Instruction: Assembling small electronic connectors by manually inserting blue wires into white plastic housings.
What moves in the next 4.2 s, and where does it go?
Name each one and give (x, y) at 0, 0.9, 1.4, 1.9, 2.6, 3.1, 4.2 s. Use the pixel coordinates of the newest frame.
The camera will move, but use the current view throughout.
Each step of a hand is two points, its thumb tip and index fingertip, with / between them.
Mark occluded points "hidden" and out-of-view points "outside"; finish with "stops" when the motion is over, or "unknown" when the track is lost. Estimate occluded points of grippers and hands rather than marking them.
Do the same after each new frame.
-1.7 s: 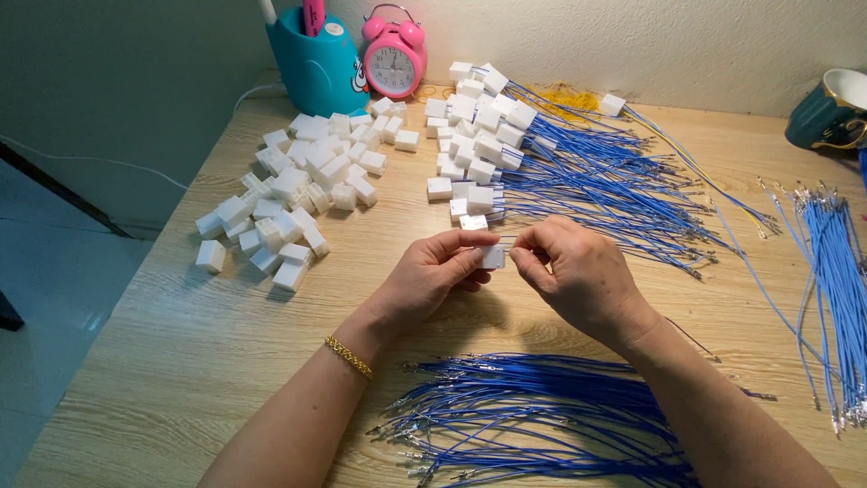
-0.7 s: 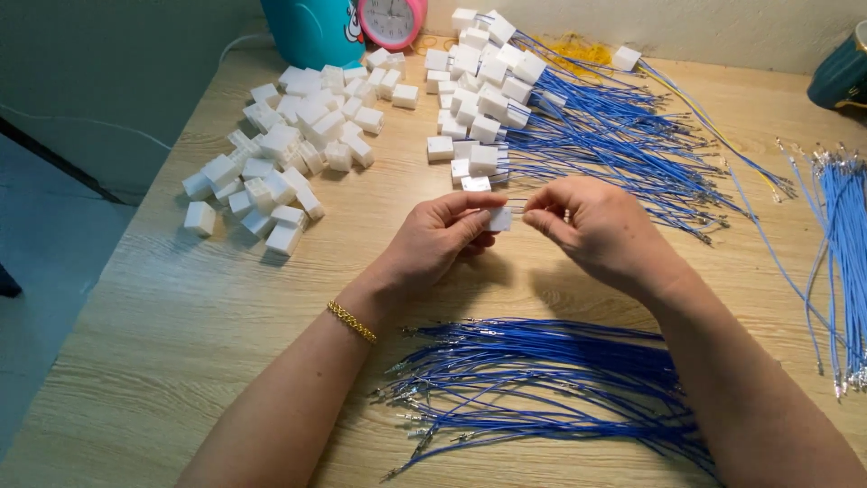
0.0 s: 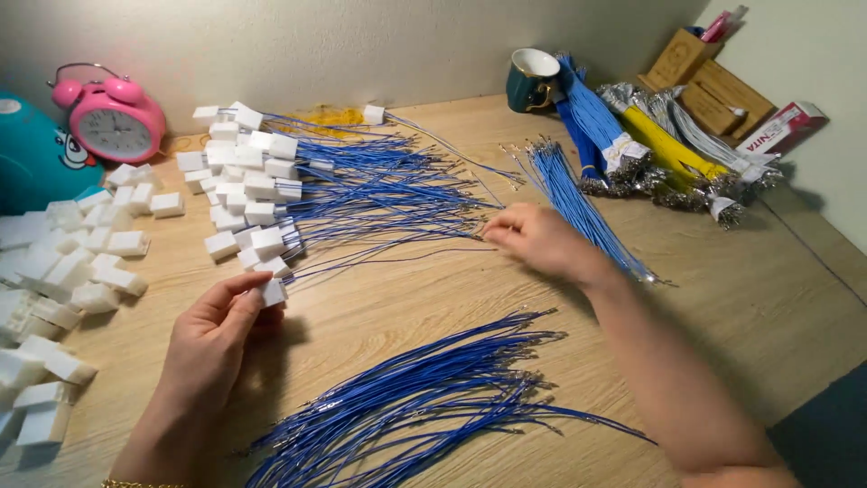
dark blue wire: (393, 258) (393, 270) (352, 278) (300, 270) (296, 269) (430, 278) (419, 278)
light blue wire: hidden (576, 252) (325, 329) (301, 279) (293, 273) (294, 278) (294, 287)
right hand: (488, 238)/(483, 242) (530, 176)/(531, 195) (332, 330)/(334, 324) (306, 278)/(315, 275) (303, 264)/(313, 267) (301, 271)/(310, 272) (291, 286)/(303, 289)

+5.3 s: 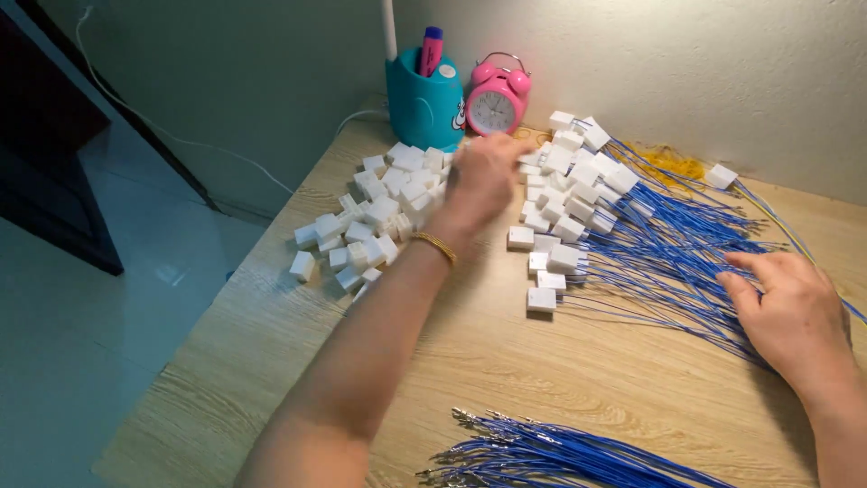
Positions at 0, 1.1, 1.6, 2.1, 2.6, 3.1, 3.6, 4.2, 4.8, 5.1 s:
white plastic connector housing: hidden hidden hidden (559, 295) (581, 313) (559, 310) (557, 313) (565, 319) (572, 340) (565, 334)
dark blue wire: hidden hidden hidden hidden hidden hidden (582, 418) (579, 362) (605, 368) (589, 363)
left hand: (502, 163)/(536, 147) (470, 246)/(473, 240) (469, 249)/(465, 225) (563, 322)/(556, 284) (580, 315)/(581, 292) (555, 302)/(556, 290) (549, 304)/(553, 298) (557, 318)/(569, 304) (581, 362)/(581, 325) (571, 357)/(574, 323)
right hand: (727, 278)/(729, 258) (719, 342)/(713, 316) (692, 367)/(689, 335) (588, 332)/(609, 268) (571, 324)/(577, 294) (589, 417)/(601, 420) (609, 427)/(617, 428) (592, 365)/(599, 365) (617, 373)/(611, 370) (601, 365)/(599, 369)

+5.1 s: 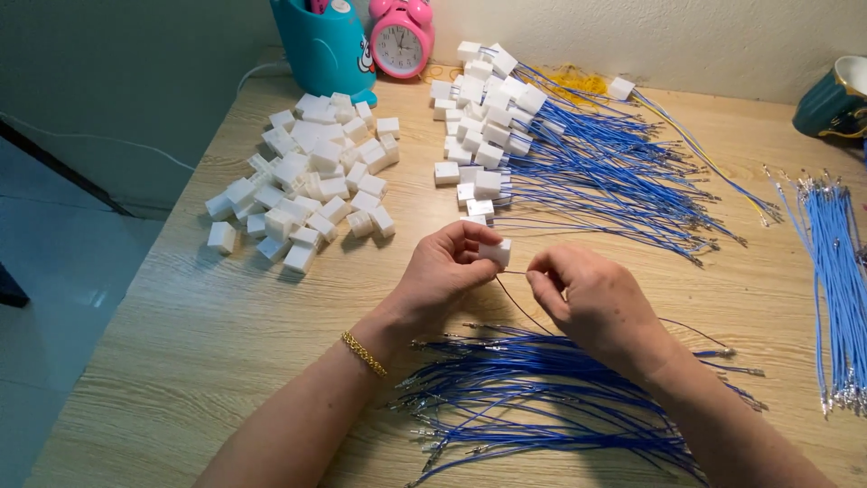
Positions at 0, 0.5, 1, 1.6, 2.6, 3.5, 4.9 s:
white plastic connector housing: (496, 252) (472, 229) (484, 235) (491, 242) (500, 246) (473, 228) (479, 229)
dark blue wire: (520, 272) (528, 234) (521, 231) (523, 234) (641, 272) (573, 231) (594, 246)
left hand: (504, 271)/(503, 240) (462, 234)/(470, 215) (475, 235)/(485, 217) (478, 240)/(492, 224) (487, 242)/(503, 228) (462, 226)/(469, 214) (463, 230)/(476, 217)
right hand: (531, 272)/(530, 276) (542, 231)/(540, 232) (534, 228)/(534, 239) (534, 228)/(538, 244) (523, 238)/(529, 246) (589, 237)/(585, 239) outside

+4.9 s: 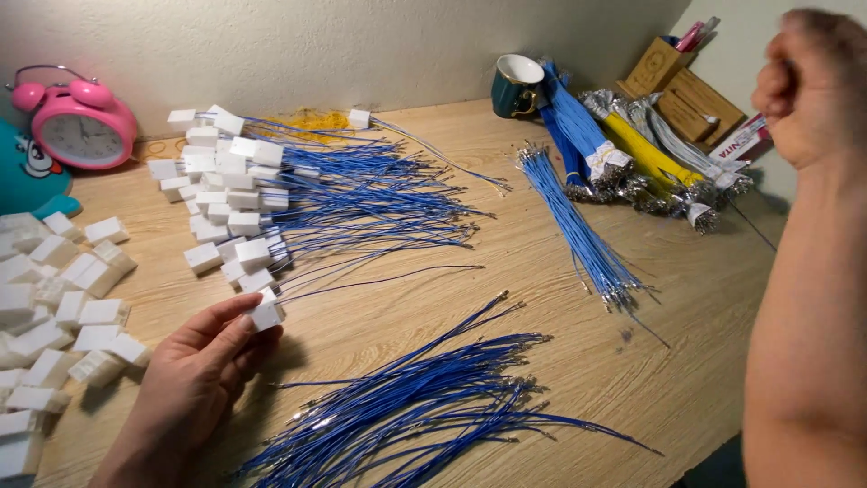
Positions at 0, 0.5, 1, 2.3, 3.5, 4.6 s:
white plastic connector housing: (267, 313) (278, 312) (278, 310) (278, 314) (248, 220) (275, 228)
dark blue wire: (386, 279) (436, 281) (452, 283) (428, 279) (367, 225) hidden
light blue wire: hidden (304, 312) (314, 295) (299, 305) (348, 210) hidden
left hand: (247, 324)/(260, 301) (262, 317)/(272, 291) (262, 315)/(274, 291) (266, 318)/(277, 295) (234, 225)/(248, 205) (130, 360)/(160, 363)
right hand: (787, 30)/(789, 30) (318, 304)/(327, 302) (331, 288)/(338, 291) (309, 296)/(322, 302) (368, 206)/(365, 203) (361, 349)/(351, 335)

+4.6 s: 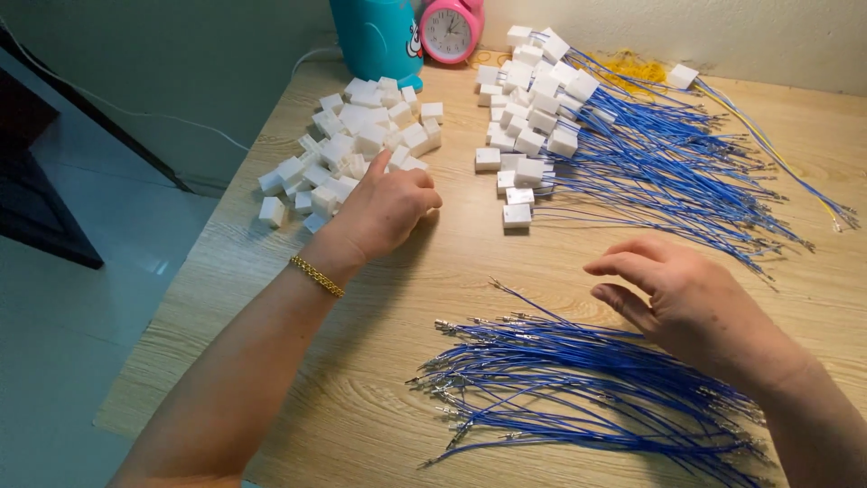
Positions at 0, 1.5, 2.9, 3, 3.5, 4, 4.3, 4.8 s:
white plastic connector housing: hidden (521, 212) (519, 217) (520, 218) (525, 222) (533, 229) stops
dark blue wire: (583, 329) (548, 314) (559, 219) (560, 221) (560, 217) (553, 224) stops
left hand: (412, 206)/(426, 218) (512, 203)/(517, 201) (506, 204)/(517, 204) (506, 204)/(517, 205) (510, 212)/(523, 211) (522, 218)/(529, 217) (521, 220)/(526, 207) (524, 220)/(531, 207)
right hand: (595, 292)/(590, 275) (557, 315)/(573, 316) (573, 219)/(571, 230) (574, 217)/(571, 232) (573, 208)/(578, 228) (563, 220)/(567, 237) (561, 220)/(563, 233) (562, 220)/(560, 232)

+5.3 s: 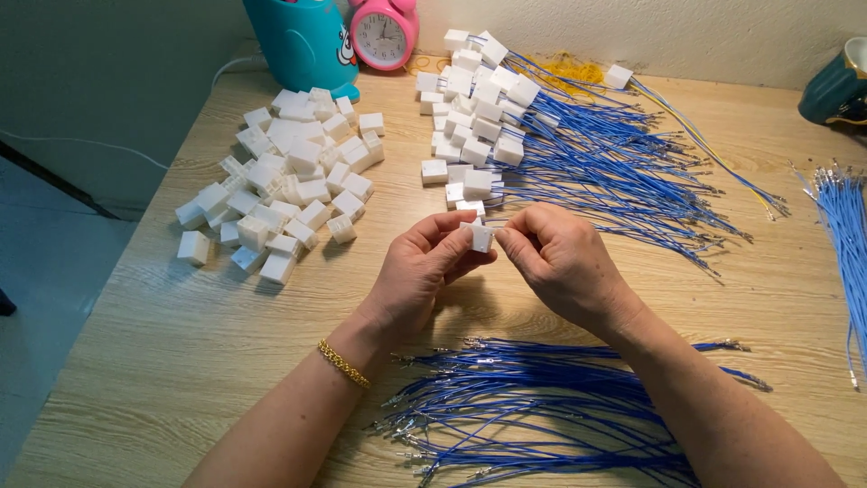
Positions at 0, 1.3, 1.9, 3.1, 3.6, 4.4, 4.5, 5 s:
right hand: (502, 227)/(506, 241) (503, 227)/(503, 243) (503, 225)/(505, 236) (495, 229)/(501, 240) (489, 234)/(498, 247) stops

